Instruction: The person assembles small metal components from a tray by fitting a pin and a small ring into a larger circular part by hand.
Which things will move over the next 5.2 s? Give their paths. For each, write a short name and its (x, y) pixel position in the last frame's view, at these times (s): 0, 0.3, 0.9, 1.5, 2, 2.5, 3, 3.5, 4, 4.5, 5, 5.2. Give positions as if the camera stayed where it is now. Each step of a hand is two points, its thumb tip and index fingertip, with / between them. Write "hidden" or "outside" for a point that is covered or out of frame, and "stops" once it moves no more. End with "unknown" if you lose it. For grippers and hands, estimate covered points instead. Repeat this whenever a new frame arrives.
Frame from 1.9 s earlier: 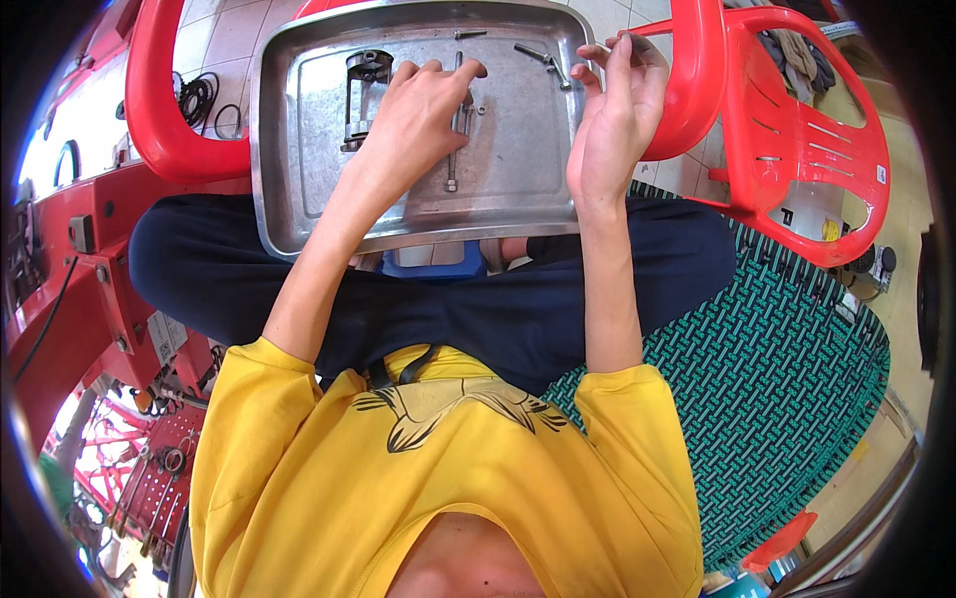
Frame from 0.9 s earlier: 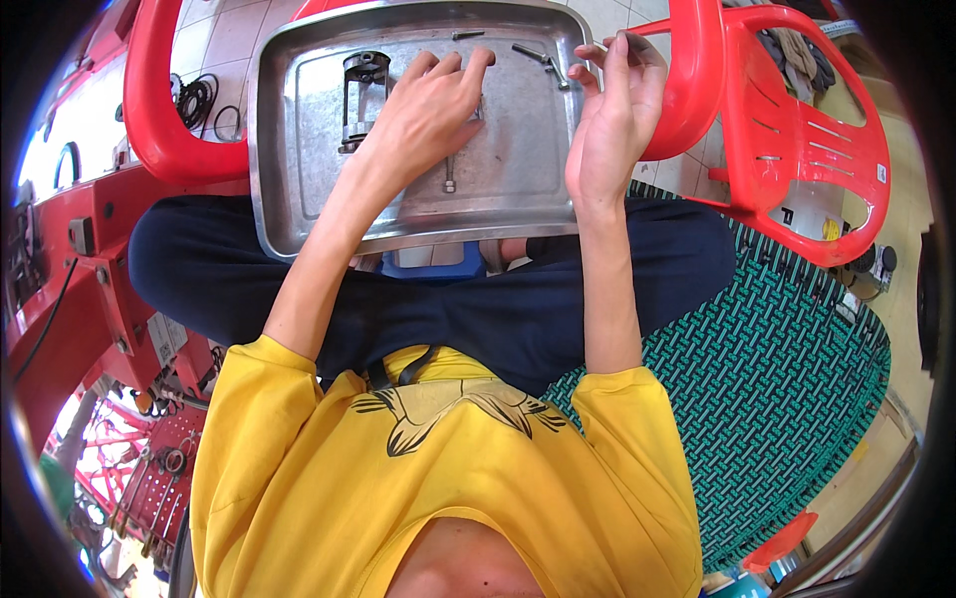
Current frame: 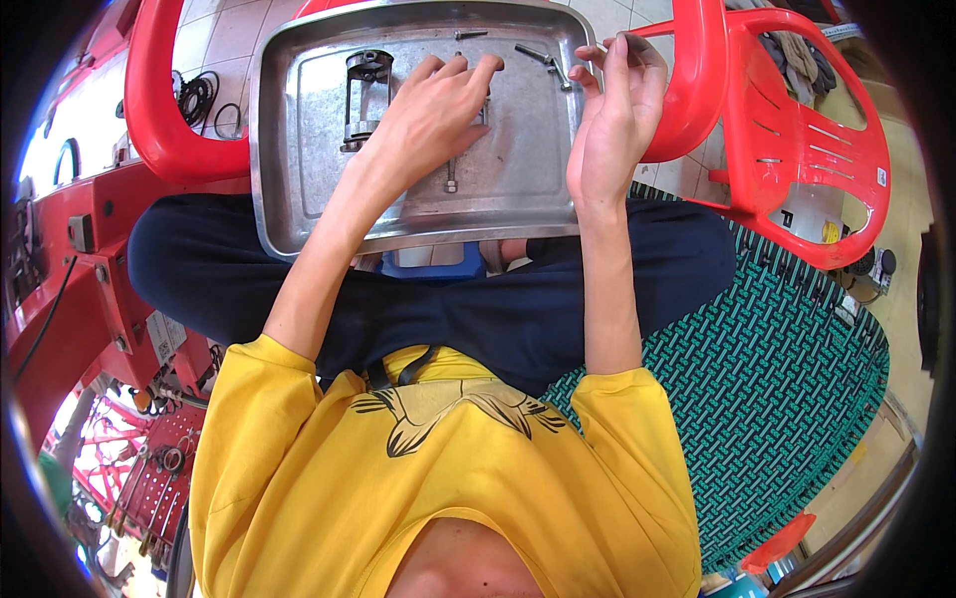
short silver bolt: (485, 112) (483, 113) (485, 112) (476, 114) (466, 116) stops
left hand: (482, 123)/(499, 67) (479, 122)/(495, 68) (477, 124)/(496, 67) (485, 99)/(482, 51) (473, 68)/(456, 27) (474, 75)/(467, 43) (477, 90)/(472, 73) (496, 103)/(458, 87) (500, 104)/(456, 91) (483, 101)/(464, 88) (475, 85)/(458, 77) (465, 59)/(447, 56)
right hand: (622, 45)/(618, 36) (620, 46)/(618, 37) (618, 46)/(616, 37) (591, 43)/(625, 30) (556, 82)/(577, 41) (547, 85)/(570, 45) (498, 84)/(525, 38) (531, 76)/(555, 35) (553, 84)/(582, 42) (549, 72)/(578, 36) (529, 70)/(550, 35) (493, 63)/(501, 26)

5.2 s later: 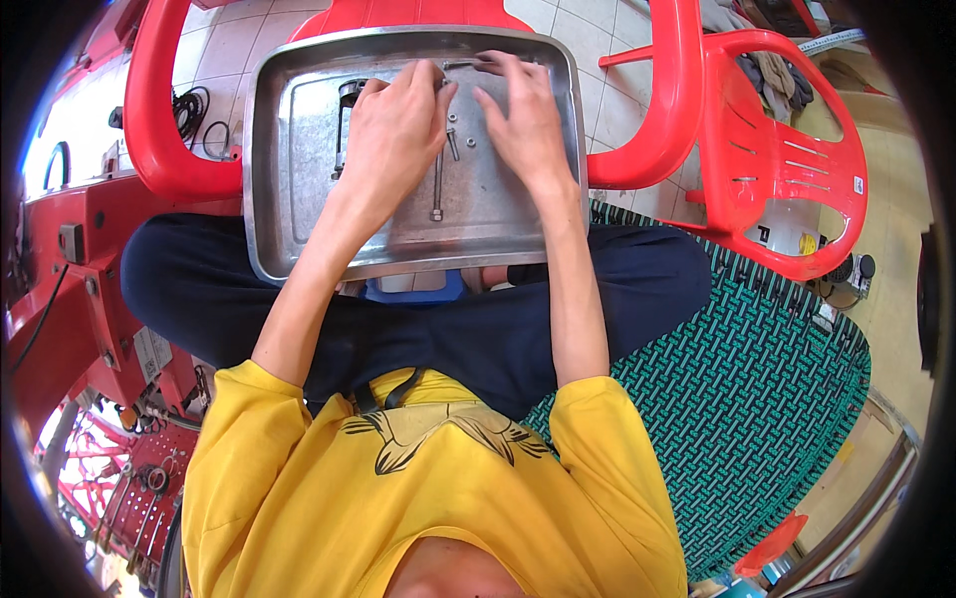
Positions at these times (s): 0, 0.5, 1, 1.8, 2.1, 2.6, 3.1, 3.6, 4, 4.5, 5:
dark metal pin: (459, 64) (471, 69) (502, 88) (466, 66) (459, 68) (461, 60) (466, 61) (476, 59) (472, 60) hidden hidden
silver hex bolt: hidden hidden hidden hidden hidden hidden hidden (535, 77) (511, 72) (481, 66) (486, 87)
small silver nut: hidden hidden hidden (423, 51) (436, 53) (437, 53) (442, 53) (450, 56) (449, 55) (466, 64) (480, 76)
left hand: (453, 90)/(436, 87) (422, 57)/(419, 88) (424, 57)/(420, 89) (423, 57)/(442, 49) (435, 62)/(450, 53) (438, 64)/(452, 54) (445, 66)/(456, 46) (453, 74)/(463, 49) (452, 72)/(461, 47) (467, 80)/(481, 53) (478, 91)/(497, 64)
right hand: (479, 94)/(487, 56) (468, 97)/(469, 60) (493, 98)/(500, 53) (484, 81)/(494, 30) (482, 74)/(488, 32) (476, 79)/(508, 39) (484, 69)/(503, 45) (496, 60)/(503, 46) (489, 64)/(492, 56) (491, 61)/(478, 54) (509, 55)/(466, 84)

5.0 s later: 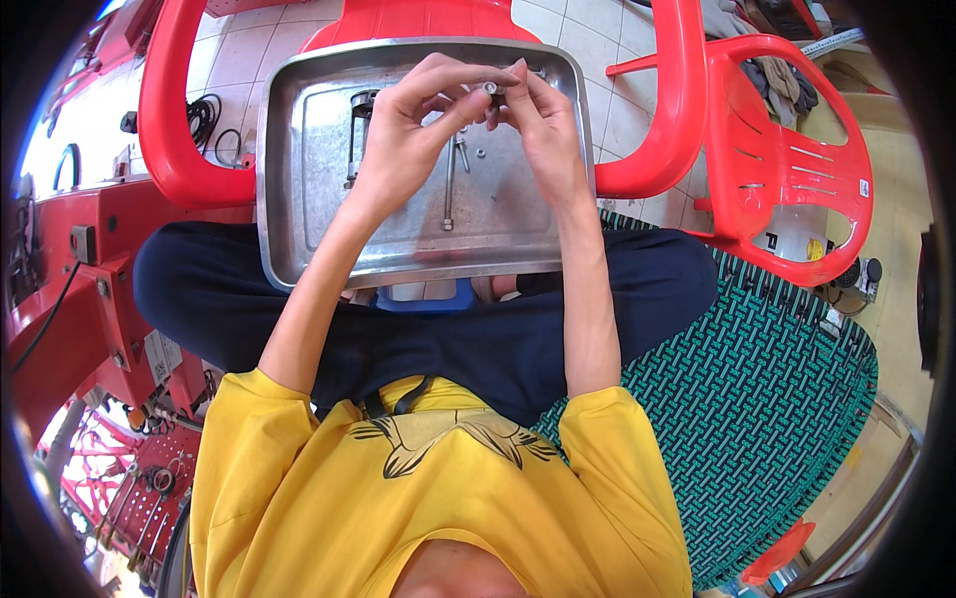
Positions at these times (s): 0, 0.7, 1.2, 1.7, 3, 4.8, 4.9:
silver hex bolt: (496, 99) (497, 99) (489, 91) (486, 85) stops
small silver nut: (490, 88) (482, 84) (476, 79) stops
left hand: (489, 103)/(507, 76) (478, 96)/(495, 77) (474, 93)/(487, 71) (475, 95)/(484, 69) stops
right hand: (518, 68)/(477, 96) (537, 62)/(465, 95) (510, 76)/(463, 96) (516, 69)/(465, 88) (504, 74)/(455, 91) (510, 74)/(470, 100) (516, 76)/(474, 103)

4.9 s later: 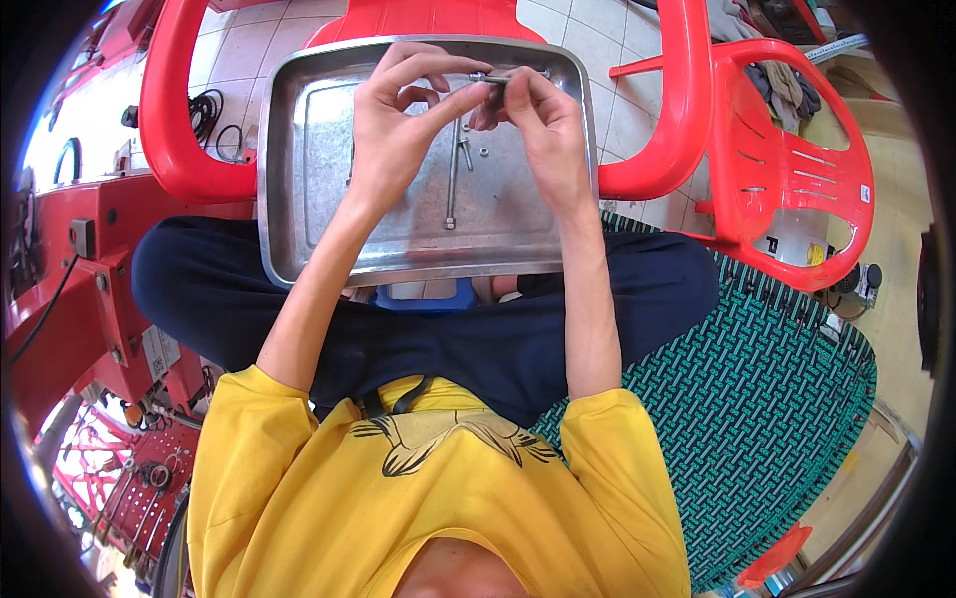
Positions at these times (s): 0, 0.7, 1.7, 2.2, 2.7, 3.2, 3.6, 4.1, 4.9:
right hand: (522, 74)/(479, 102) (497, 83)/(502, 63) (499, 85)/(507, 65) (496, 88)/(507, 65) (499, 87)/(510, 65) (514, 69)/(514, 59) (513, 71)/(504, 73) (507, 73)/(486, 88) (501, 74)/(485, 92)

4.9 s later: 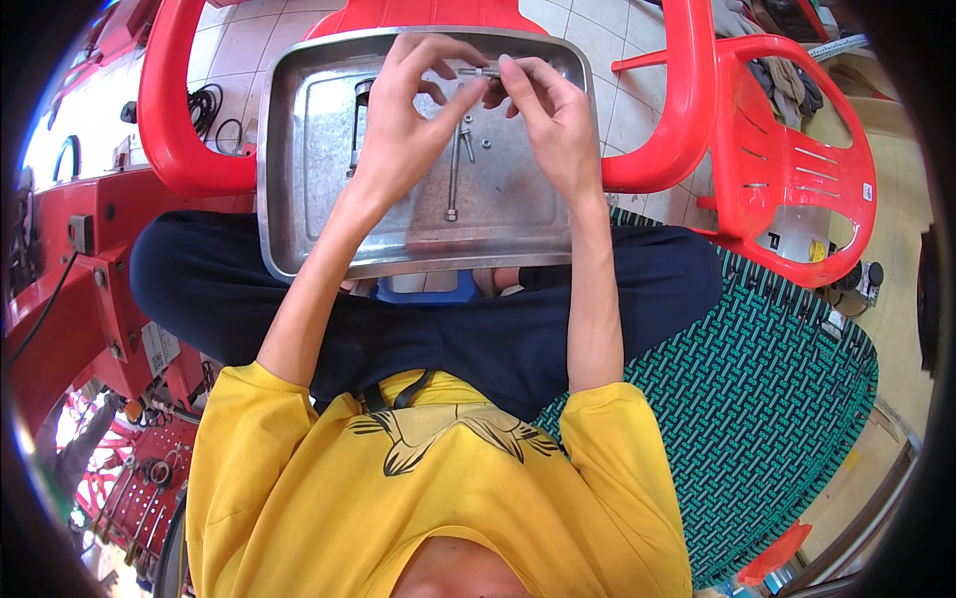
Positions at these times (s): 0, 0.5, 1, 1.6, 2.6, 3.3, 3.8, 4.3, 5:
silver hex bolt: (480, 72) (480, 74) (492, 80) (495, 86) (490, 88) (506, 95) (503, 100) (494, 87) (493, 78)
small silver nut: (482, 72) (488, 75) (495, 80) (503, 87) (493, 90) (509, 99) (507, 104) hidden hidden
left hand: (486, 79)/(475, 61) (493, 80)/(479, 58) (475, 75)/(464, 76) (478, 74)/(461, 82) (478, 74)/(462, 78) (490, 82)/(477, 84) (492, 89)/(478, 84) (488, 79)/(477, 77) (478, 70)/(474, 87)
right hand: (503, 65)/(487, 82) (504, 66)/(492, 78) (496, 71)/(483, 71) (542, 54)/(504, 57) (562, 55)/(530, 62) (575, 57)/(522, 72) (583, 52)/(543, 63) (508, 81)/(487, 93) (508, 75)/(505, 80)

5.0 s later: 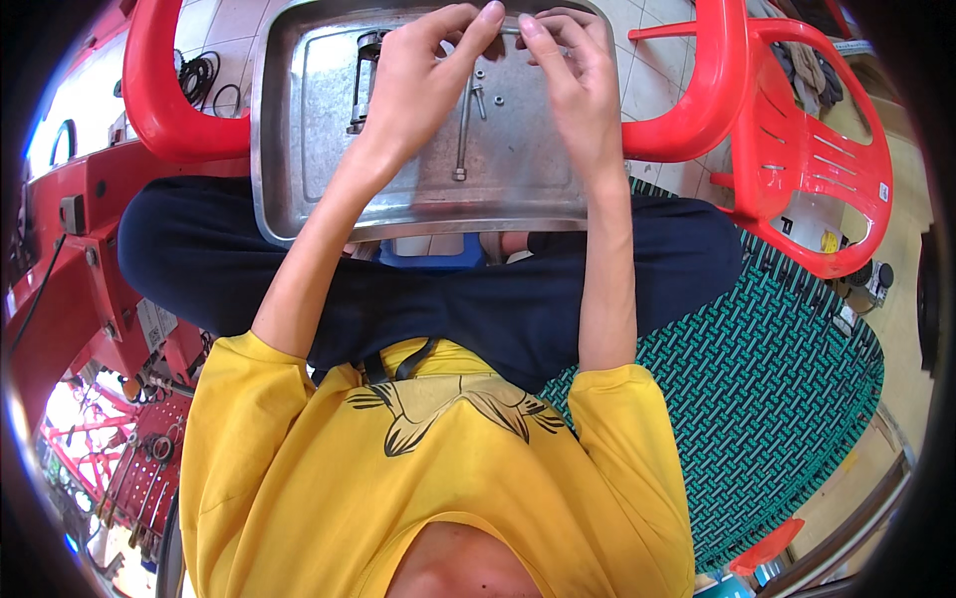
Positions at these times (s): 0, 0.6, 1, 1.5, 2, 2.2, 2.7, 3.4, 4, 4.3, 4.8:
silver hex bolt: (509, 31) (496, 28) (487, 26) (476, 24) (476, 24) (476, 24) (476, 24) hidden hidden hidden hidden
short silver bolt: (480, 103) (480, 103) (480, 103) (480, 103) (484, 112) (484, 112) (494, 90) (502, 24) (497, 22) (497, 18) (503, 25)
small silver nut: (499, 100) (499, 100) (499, 100) hidden hidden hidden hidden (528, 20) (521, 16) (521, 16) hidden
left hand: (494, 21)/(489, 40) (473, 7)/outside (483, 20)/outside (468, 90)/(476, 74) (474, 94)/(475, 70) (471, 97)/(476, 75) (481, 77)/(473, 59) (481, 26)/(463, 27) stops
right hand: (527, 28)/(523, 34) (540, 96)/(555, 79) (529, 99)/(545, 78) (502, 101)/(523, 89) (511, 84)/(530, 83) (516, 76)/(534, 76) (525, 58)/(542, 56) (521, 31)/(532, 20) (510, 32)/(522, 31) (519, 26)/(525, 27) (523, 25)/(525, 28)

